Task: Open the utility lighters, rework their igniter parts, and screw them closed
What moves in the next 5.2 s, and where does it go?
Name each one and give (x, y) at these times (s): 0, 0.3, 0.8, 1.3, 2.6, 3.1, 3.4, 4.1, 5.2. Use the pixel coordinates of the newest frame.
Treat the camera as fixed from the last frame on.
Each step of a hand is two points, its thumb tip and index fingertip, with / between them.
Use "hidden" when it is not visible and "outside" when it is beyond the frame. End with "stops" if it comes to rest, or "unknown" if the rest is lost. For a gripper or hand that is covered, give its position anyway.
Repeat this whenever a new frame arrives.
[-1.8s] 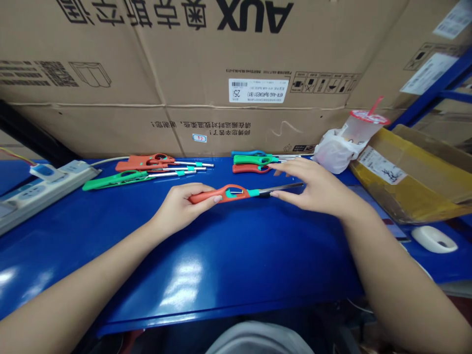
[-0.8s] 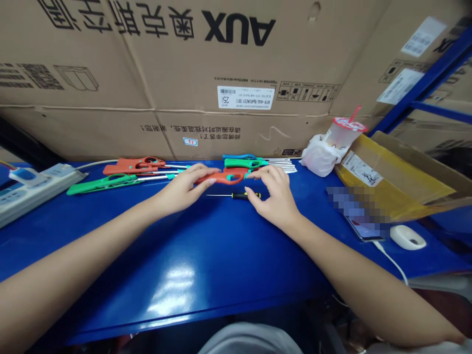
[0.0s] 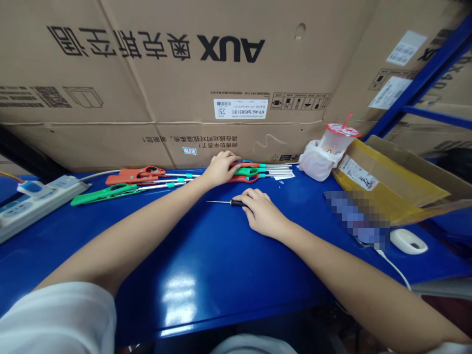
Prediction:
black and yellow screwdriver: (236, 203) (243, 200) (264, 191) (251, 189) (263, 193) stops
green lighter body shell: (109, 193) (109, 193) (116, 191) (172, 227) (224, 229) (220, 223) (223, 231) (222, 249) (232, 255)
clear fuel tank with hose: hidden hidden hidden hidden hidden hidden hidden (218, 226) (212, 217)
metal nozzle tube with teal collar: (162, 186) (162, 186) (161, 187) (216, 215) hidden (255, 220) (283, 214) (271, 218) (263, 217)
left hand: (239, 165)/(241, 161) (212, 177)/(216, 171) (132, 197)/(120, 192) (175, 235)/(179, 221) (212, 230)/(218, 219) (210, 229)/(218, 223) (216, 234)/(223, 228) (217, 264)/(218, 246) (208, 221)/(213, 216)
right hand: (245, 208)/(233, 203) (254, 205)/(241, 200) (274, 199)/(264, 193) (251, 205)/(245, 193) (243, 229)/(252, 233) (240, 228)/(238, 220) (240, 230)/(233, 228) (242, 281)/(252, 267) (261, 219)/(261, 219)

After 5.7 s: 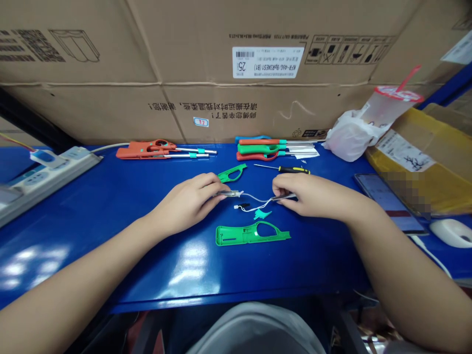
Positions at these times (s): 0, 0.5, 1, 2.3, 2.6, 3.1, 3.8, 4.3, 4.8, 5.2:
green lighter body shell: (251, 234) (251, 234) (251, 234) (245, 221) (244, 215) (250, 212) (254, 211) (253, 212) (247, 217) (247, 218)
clear fuel tank with hose: (229, 194) (230, 198) (228, 193) (268, 176) (263, 220) (245, 235) stops
black piezo igniter with wires: (243, 206) (243, 206) (243, 206) (243, 206) (243, 206) (243, 206) (262, 191) (263, 198) (254, 210) (254, 211)
metal nozzle tube with teal collar: (286, 197) (290, 205) (289, 197) hidden hidden hidden hidden (313, 220) hidden hidden
left hand: (225, 197)/(230, 193) (226, 202)/(231, 198) (228, 197)/(233, 192) (228, 232)/(232, 221) (236, 226)/(239, 215) (241, 227)/(241, 215) (245, 241)/(242, 235) (244, 247)/(240, 234) (240, 226)/(245, 214) (240, 226)/(250, 208)
right hand: (285, 200)/(282, 200) (284, 211)/(284, 215) (277, 198)/(275, 199) (276, 180)/(278, 181) (271, 221)/(267, 217) (270, 194)/(269, 193) (267, 192)/(264, 194) (266, 199)/(266, 201) (260, 207)/(257, 211) (259, 208)/(261, 213)

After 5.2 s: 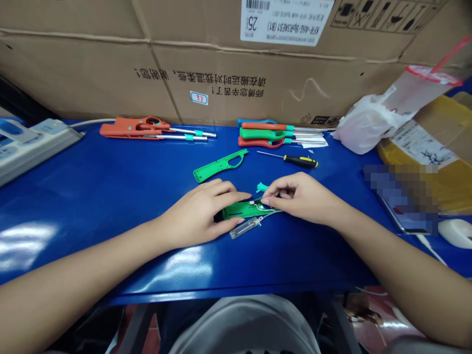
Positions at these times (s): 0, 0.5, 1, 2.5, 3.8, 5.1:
teal plastic trigger: (262, 187) (262, 187) (262, 187) (262, 187) (262, 187) (265, 207)
metal nozzle tube with teal collar: hidden hidden hidden (290, 208) (301, 213) (299, 210)
left hand: (240, 218)/(252, 199) (241, 218)/(257, 201) (241, 218)/(259, 205) (230, 214)/(252, 207) (230, 212)/(253, 208) (241, 219)/(249, 209)
right hand: (262, 200)/(263, 205) (266, 201)/(266, 204) (265, 203)/(269, 207) (295, 211)/(300, 214) (278, 212)/(289, 210) (282, 210)/(281, 217)

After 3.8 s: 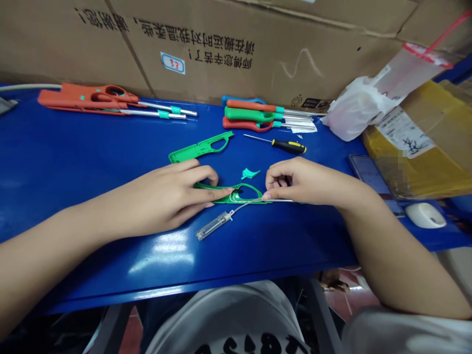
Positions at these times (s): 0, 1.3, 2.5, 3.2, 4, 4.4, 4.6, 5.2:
teal plastic trigger: (249, 174) (248, 195) (244, 197) stops
left hand: (209, 200)/(236, 196) (222, 208)/(232, 197) stops
right hand: (263, 200)/(275, 198) (267, 197)/(266, 206) (262, 199)/(265, 209) (265, 196)/(269, 207) (267, 198)/(268, 208) (267, 195)/(266, 207) stops

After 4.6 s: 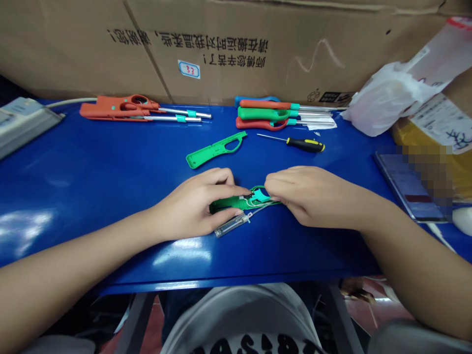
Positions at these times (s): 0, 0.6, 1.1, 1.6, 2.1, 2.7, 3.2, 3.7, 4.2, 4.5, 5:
green lighter body shell: (240, 203) (240, 203) (241, 204) (241, 207) (240, 207) (239, 210) (238, 209) (238, 209) (240, 210) (239, 214) (238, 214)
left hand: (241, 210)/(252, 194) (241, 209)/(253, 194) (245, 202)/(253, 197) (245, 198)/(249, 194) (247, 198)/(252, 192) (247, 203)/(252, 195) (245, 194)/(249, 186) (245, 198)/(255, 187) (242, 205)/(253, 199) (243, 208)/(247, 203) (242, 206)/(245, 204)
right hand: (282, 195)/(281, 208) (283, 197)/(279, 209) (277, 195)/(277, 206) (259, 202)/(261, 200) (257, 191)/(258, 196) (257, 192)/(257, 198) (255, 194)/(255, 194) (256, 197)/(258, 192) (269, 205)/(263, 200) (270, 201)/(266, 203) (265, 200)/(264, 203)

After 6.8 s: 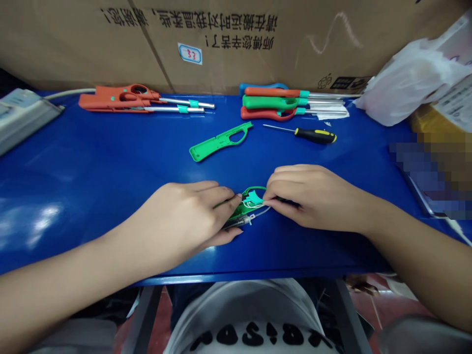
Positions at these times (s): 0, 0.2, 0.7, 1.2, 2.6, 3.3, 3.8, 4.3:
green lighter body shell: (242, 207) (242, 208) (240, 205) (239, 205) (243, 197) stops
left hand: (238, 231)/(235, 208) (240, 230)/(236, 208) (236, 228)/(234, 206) (237, 223)/(236, 209) (248, 204)/(250, 198) (248, 202)/(254, 197) (251, 204)/(256, 195) (250, 205)/(253, 198)
right hand: (267, 201)/(271, 207) (266, 202)/(270, 208) (268, 199)/(268, 202) (265, 201)/(266, 205) (267, 203)/(262, 196) (267, 205)/(259, 189) (267, 202)/(260, 187) (268, 201)/(262, 196)

